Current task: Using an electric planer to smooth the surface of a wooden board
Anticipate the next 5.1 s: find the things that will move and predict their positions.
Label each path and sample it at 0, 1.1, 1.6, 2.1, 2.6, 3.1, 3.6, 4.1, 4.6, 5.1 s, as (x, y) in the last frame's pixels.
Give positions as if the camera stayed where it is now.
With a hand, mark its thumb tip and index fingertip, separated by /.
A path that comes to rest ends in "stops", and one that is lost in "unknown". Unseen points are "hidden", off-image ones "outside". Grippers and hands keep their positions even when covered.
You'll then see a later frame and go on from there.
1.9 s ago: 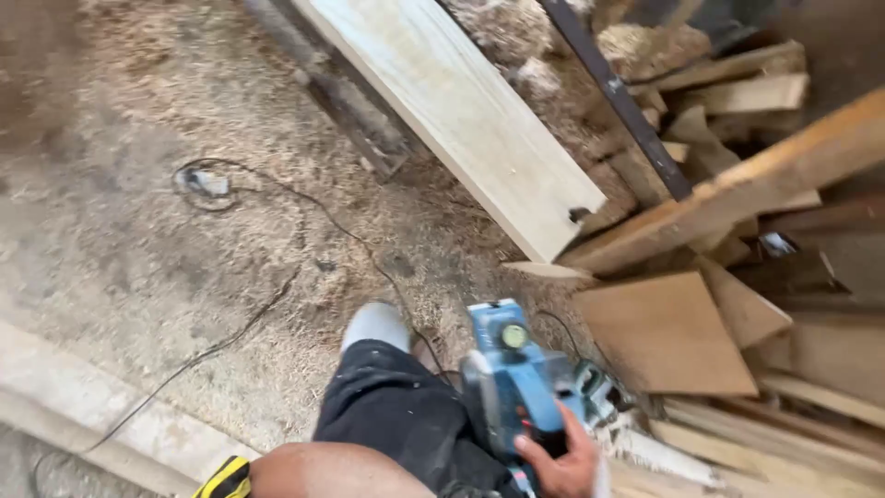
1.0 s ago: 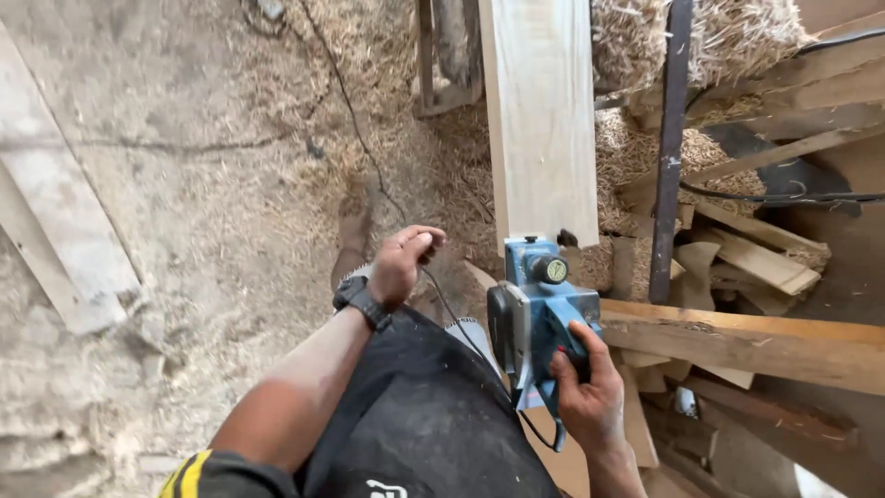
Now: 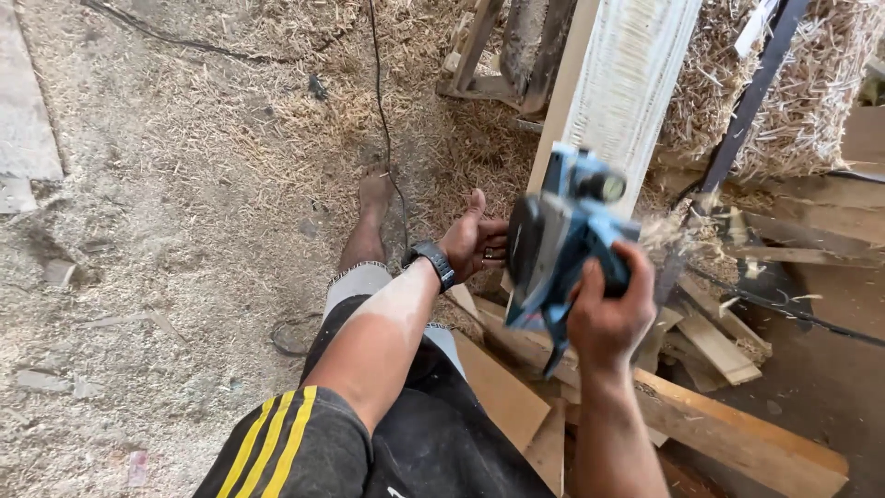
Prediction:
blue electric planer: (570, 242) (567, 236) (542, 323) (570, 231) (533, 354) (583, 190) (534, 344) (561, 241) (573, 226) (553, 273)
right hand: (593, 257)/(619, 240) (586, 268)/(601, 269) (557, 380)/(562, 359) (599, 266)/(609, 253) (550, 408)/(564, 392) (618, 211)/(614, 208) (557, 396)/(553, 384) (601, 276)/(591, 273) (619, 267)/(615, 238) (593, 319)/(587, 304)

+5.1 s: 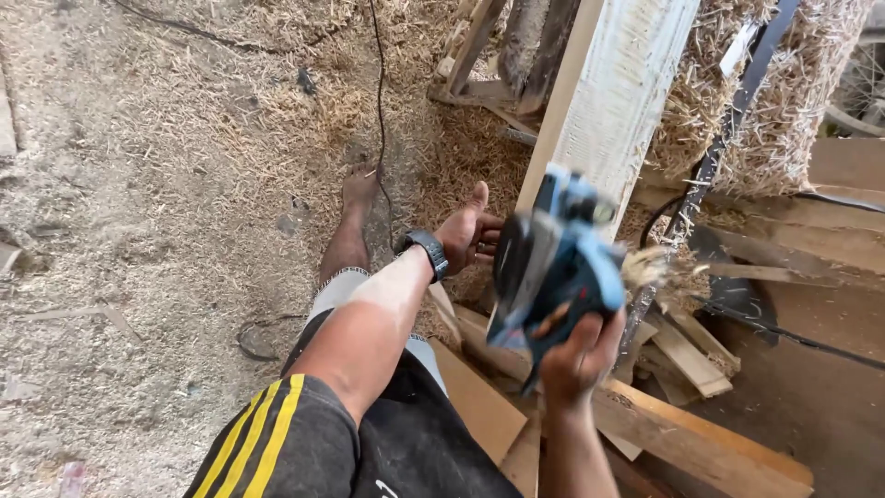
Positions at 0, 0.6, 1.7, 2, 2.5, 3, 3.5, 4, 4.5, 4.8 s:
blue electric planer: (555, 266) (528, 331) (527, 355) (543, 301) (619, 98) (539, 302) (549, 265) (608, 114) (553, 267) (534, 334)
left hand: (477, 180)/(520, 229) (470, 181)/(517, 225) (518, 212)/(519, 214) (520, 216)/(518, 216) (520, 216)/(520, 222) (517, 208)/(519, 215) (519, 211)/(521, 219) (519, 212)/(521, 216) (516, 209)/(524, 216) (522, 213)/(524, 214)
right hand: (595, 312)/(587, 298) (563, 393)/(562, 374) (566, 433)/(595, 427) (581, 361)/(583, 344) (678, 127)/(662, 113) (552, 357)/(566, 351) (571, 316)/(580, 315) (639, 139)/(645, 131) (570, 318)/(577, 312) (551, 393)/(560, 395)

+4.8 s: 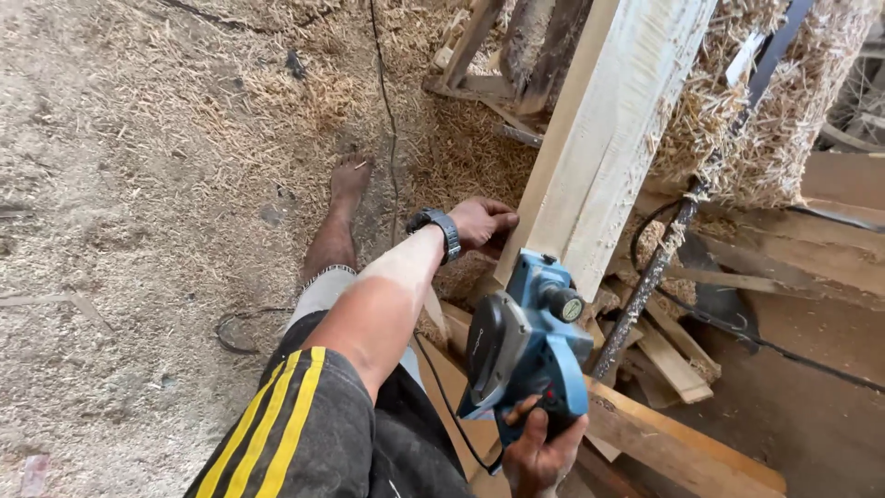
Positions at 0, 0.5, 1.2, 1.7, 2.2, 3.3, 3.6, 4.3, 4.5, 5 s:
blue electric planer: (527, 343) (564, 238) outside (556, 305) (549, 283) (632, 222) (560, 349) (640, 210) (560, 331) (654, 160)
left hand: (517, 217)/(519, 217) (514, 211)/(521, 217) (517, 209)/(519, 210) (514, 215)/(520, 212) (514, 216)/(520, 209) (510, 196)/(514, 209) (518, 198)/(528, 202) (489, 203)/(491, 209) (522, 203)/(528, 207) (501, 198)/(500, 205)
right hand: (542, 405)/(551, 407) (594, 286)/(594, 291) outside/(723, 6) (587, 359)/(585, 349) (572, 339)/(569, 340) (672, 252)/(665, 239) (588, 413)/(586, 407) (664, 257)/(685, 228) (574, 389)/(592, 360) (676, 197)/(694, 173)

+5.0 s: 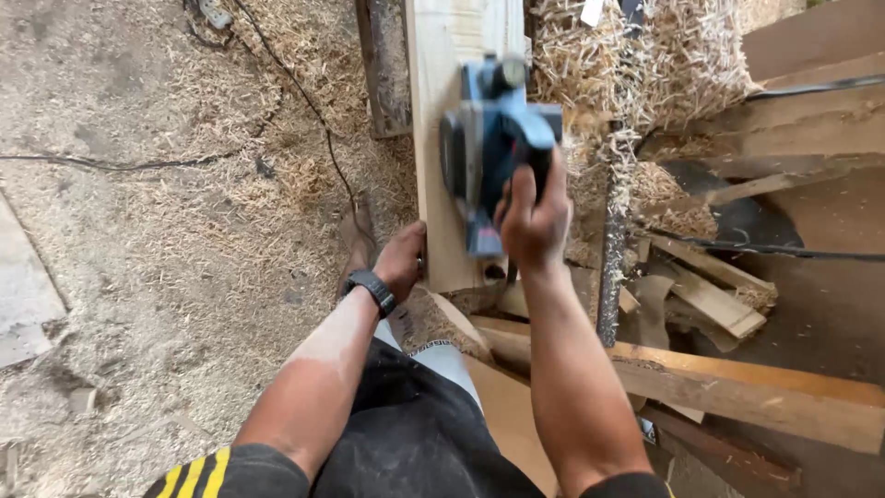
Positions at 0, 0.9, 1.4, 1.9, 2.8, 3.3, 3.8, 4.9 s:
blue electric planer: (498, 152) (527, 152) (525, 291) (531, 279) (516, 328) (516, 164) (505, 332) (498, 299)
left hand: (430, 224)/(438, 227) (430, 218)/(424, 221) (430, 219)/(426, 222) (430, 215)/(422, 215) (431, 217)/(431, 218) (418, 215)/(425, 220) (419, 215)/(420, 212) (432, 215)/(431, 211)
right hand: (529, 178)/(545, 146) (560, 181)/(572, 155) (548, 346)/(568, 316) (544, 328)/(561, 297) (534, 390)/(554, 349) (531, 203)/(554, 166) (523, 393)/(548, 356) (514, 355)/(535, 319)

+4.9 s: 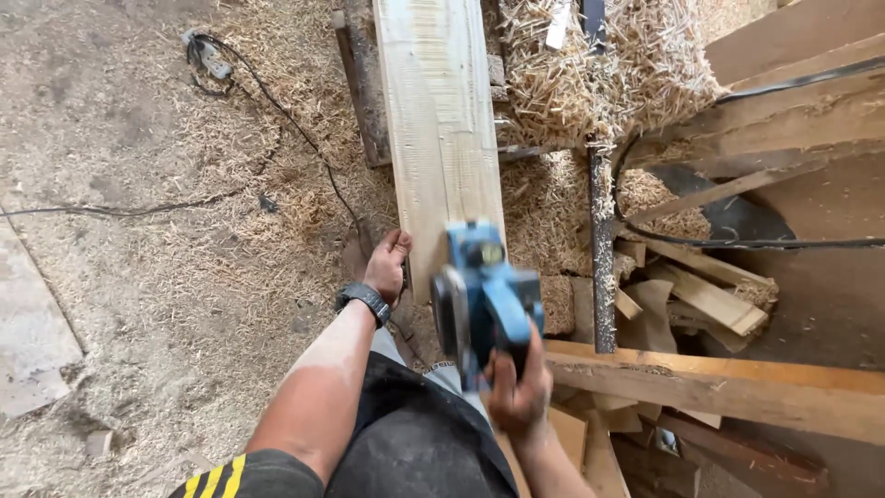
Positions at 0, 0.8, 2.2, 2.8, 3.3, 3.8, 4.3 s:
blue electric planer: (484, 302) (476, 254) (456, 174) (470, 163) (505, 284) (470, 62) (508, 316)
left hand: (418, 228)/(419, 226) (408, 232)/(418, 233) (412, 234)/(420, 234) (405, 228)/(398, 220) (419, 215)/(388, 211) (413, 213)/(396, 209) (416, 218)/(394, 215)
right hand: (504, 355)/(522, 319) (496, 299)/(513, 266) (479, 200)/(497, 169) (499, 168)/(507, 137) (532, 335)/(548, 302) (499, 70)/(505, 41) (531, 379)/(548, 339)

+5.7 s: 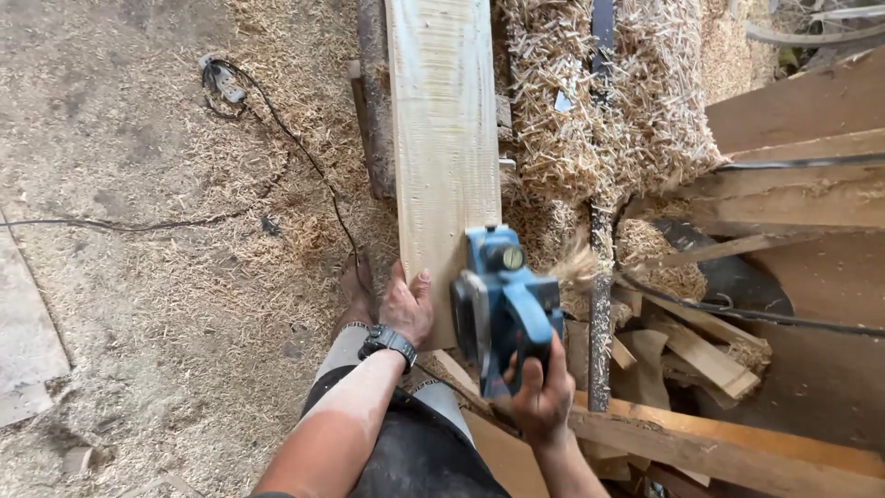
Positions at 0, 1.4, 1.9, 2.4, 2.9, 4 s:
blue electric planer: (503, 307) (475, 331) (453, 191) (445, 61) (463, 374) (439, 87)
left hand: (423, 273)/(394, 257) (369, 269)/(411, 264) (426, 282)/(414, 260) (425, 295)/(414, 262) (366, 266)/(420, 271) (420, 296)/(418, 270)
right hand: (534, 359)/(545, 325) (505, 387)/(518, 350) (482, 218)/(493, 193) (471, 53)/(486, 26) (487, 443)/(509, 403) (461, 81)/(476, 53)

